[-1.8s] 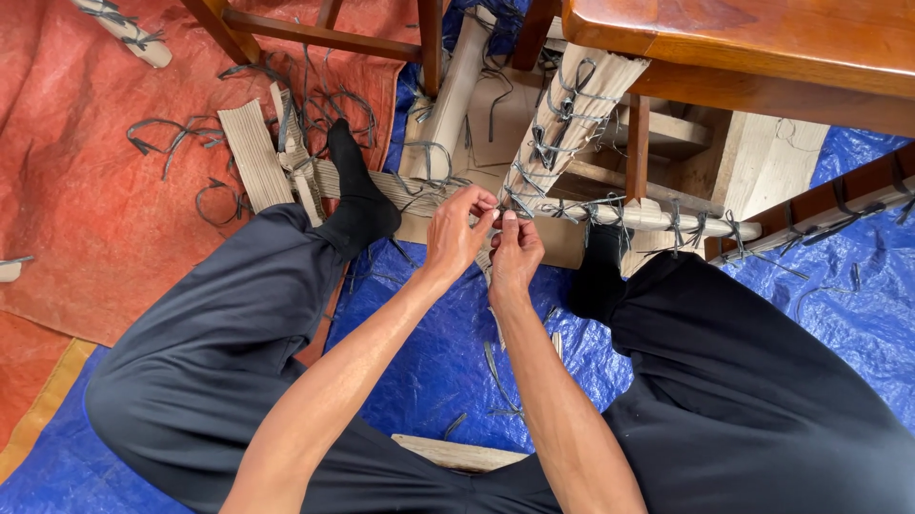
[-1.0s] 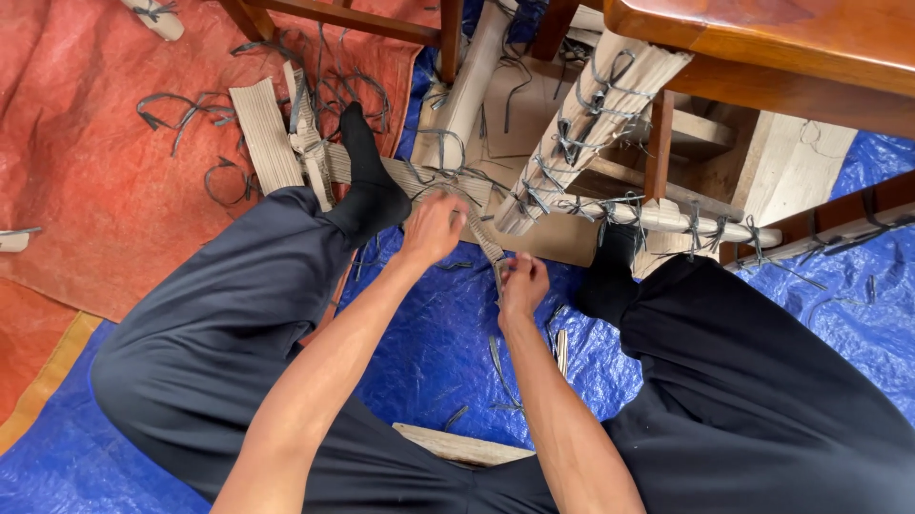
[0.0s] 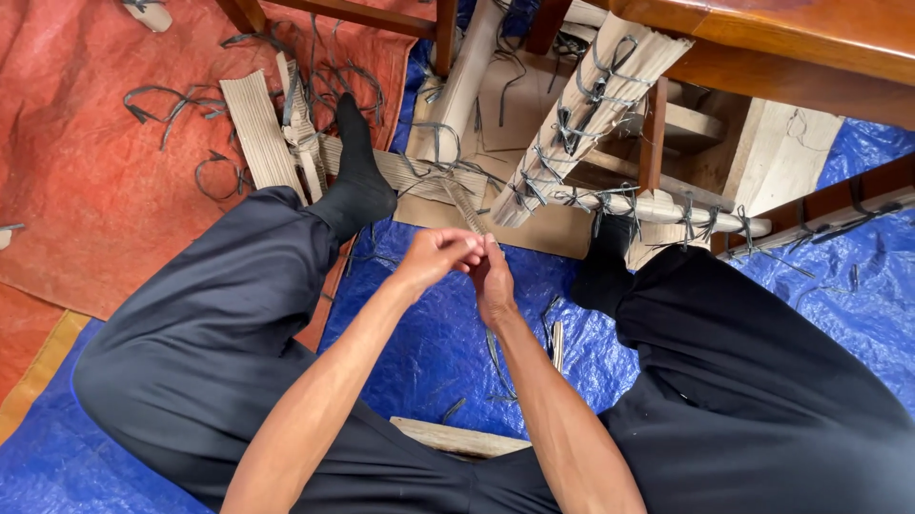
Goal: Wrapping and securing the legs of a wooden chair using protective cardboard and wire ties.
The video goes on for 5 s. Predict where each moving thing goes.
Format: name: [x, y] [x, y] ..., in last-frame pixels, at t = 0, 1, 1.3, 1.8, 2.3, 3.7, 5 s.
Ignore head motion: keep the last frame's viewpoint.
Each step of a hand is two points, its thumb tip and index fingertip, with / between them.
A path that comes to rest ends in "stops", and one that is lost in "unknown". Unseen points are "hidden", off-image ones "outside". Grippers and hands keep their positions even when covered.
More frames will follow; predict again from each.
grey tie strip: [478, 243] [507, 206] [502, 217] [490, 236] [490, 234] [497, 226] [499, 230]
left hand: [471, 241]/[480, 240] [495, 193]/[502, 190] [474, 199]/[477, 198] [472, 238]/[470, 239] [477, 254]/[476, 252] [497, 223]/[487, 233] [482, 205]/[478, 207]
right hand: [487, 241]/[468, 243] [536, 218]/[536, 210] [535, 229]/[535, 232] [504, 241]/[511, 244] [497, 236]/[502, 231] [498, 238]/[503, 236] [507, 234]/[502, 239]

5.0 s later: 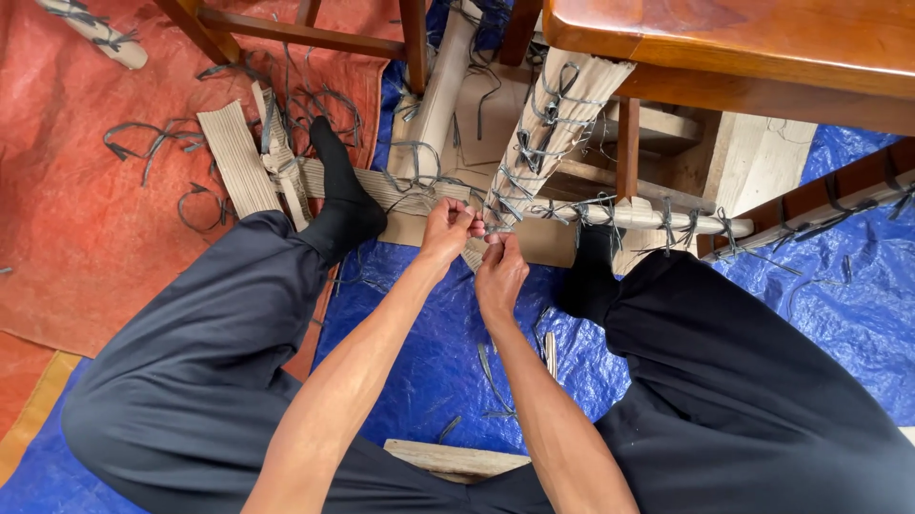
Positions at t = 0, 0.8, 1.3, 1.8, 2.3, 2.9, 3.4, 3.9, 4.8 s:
grey tie strip: [489, 230] [492, 219] [489, 221] [498, 223] [496, 218] [503, 216] [497, 215] [494, 208] [494, 208]
left hand: [471, 206]/[467, 208] [472, 208]/[470, 209] [480, 212]/[479, 220] [478, 218]/[476, 220] [480, 218]/[477, 218] [486, 227]/[481, 225] [481, 219]/[472, 214] [447, 234]/[439, 224] [452, 322]/[443, 306]
right hand: [497, 234]/[491, 240] [482, 225]/[471, 229] [471, 228]/[467, 236] [485, 230]/[482, 225] [492, 225]/[488, 225] [494, 227]/[488, 227] [496, 222]/[487, 226] [465, 267]/[451, 272] [440, 274]/[436, 274]

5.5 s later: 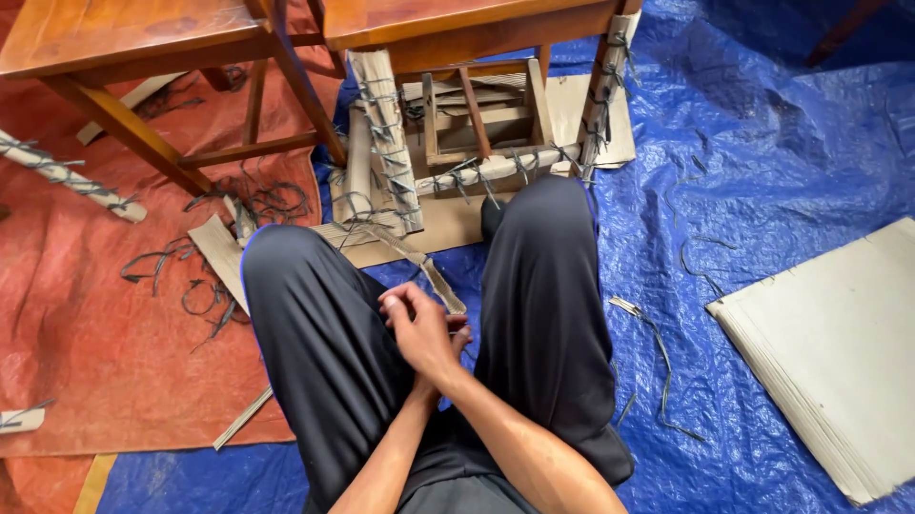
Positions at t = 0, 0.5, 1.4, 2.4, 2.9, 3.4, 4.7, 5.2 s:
bunch of grey tie strips: [665, 371] [665, 371] [665, 371] [785, 226] [707, 263] [839, 456] [679, 481] [640, 463]
left hand: [467, 331]/[460, 317] [382, 380]/[394, 365] unknown
right hand: [390, 299]/[383, 299] [357, 351]/[354, 351] [648, 329]/[679, 323] [766, 248]/[781, 248] [692, 290]/[696, 294] [858, 469]/[835, 467] [702, 493]/[693, 488] [590, 473]/[641, 482]

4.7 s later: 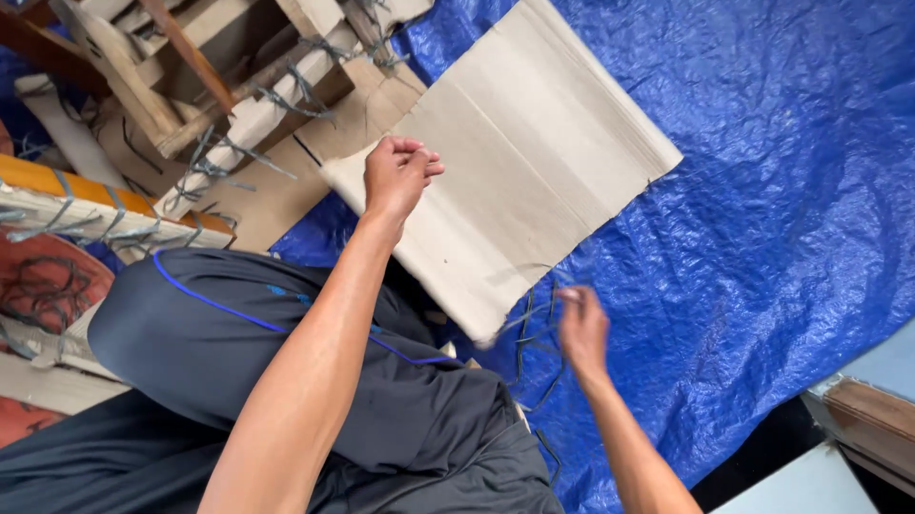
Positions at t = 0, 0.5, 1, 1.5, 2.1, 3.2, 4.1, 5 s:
large cardboard sheet: [508, 171] [508, 171] [504, 126] [508, 110] [492, 117] [490, 117] [439, 94] [439, 94]
bunch of grey tie strips: [546, 297] [517, 292] [486, 249] [484, 258] [493, 292] [564, 270] [584, 233] [381, 59]
left hand: [419, 150]/[417, 146] [451, 163]/[447, 163] [454, 220]/[445, 219] [464, 202]/[458, 211] [450, 192]/[447, 206] [445, 205]/[426, 205] [537, 278]/[537, 280] [176, 195]/[205, 121]
right hand: [570, 293]/[563, 291] [482, 322]/[526, 304] [477, 263]/[481, 260] [457, 281]/[468, 258] [483, 285]/[480, 282] [613, 231]/[591, 270] [641, 213]/[621, 231] [378, 40]/[394, 115]

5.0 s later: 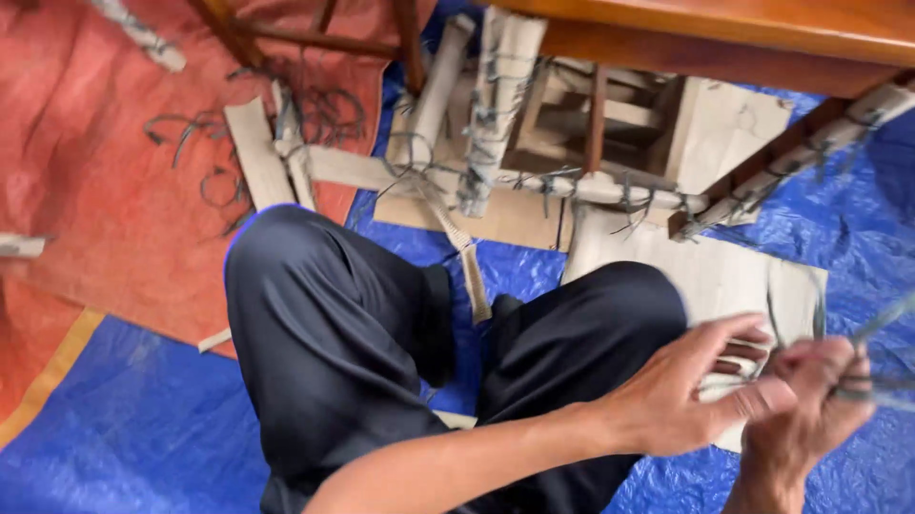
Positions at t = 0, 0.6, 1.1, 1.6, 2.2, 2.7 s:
bunch of grey tie strips: [846, 364] [370, 255] [349, 221] [279, 264] [294, 278] hidden
left hand: [781, 390]/[748, 311] [394, 255]/[407, 259] [348, 197]/[359, 206] [334, 237]/[270, 236] [362, 248]/[317, 241] [391, 262]/[362, 246]
right hand: [848, 348]/[791, 378] [405, 309]/[392, 278] [462, 313]/[462, 296] [597, 324]/[650, 311] [581, 347]/[627, 335] [598, 316]/[630, 312]

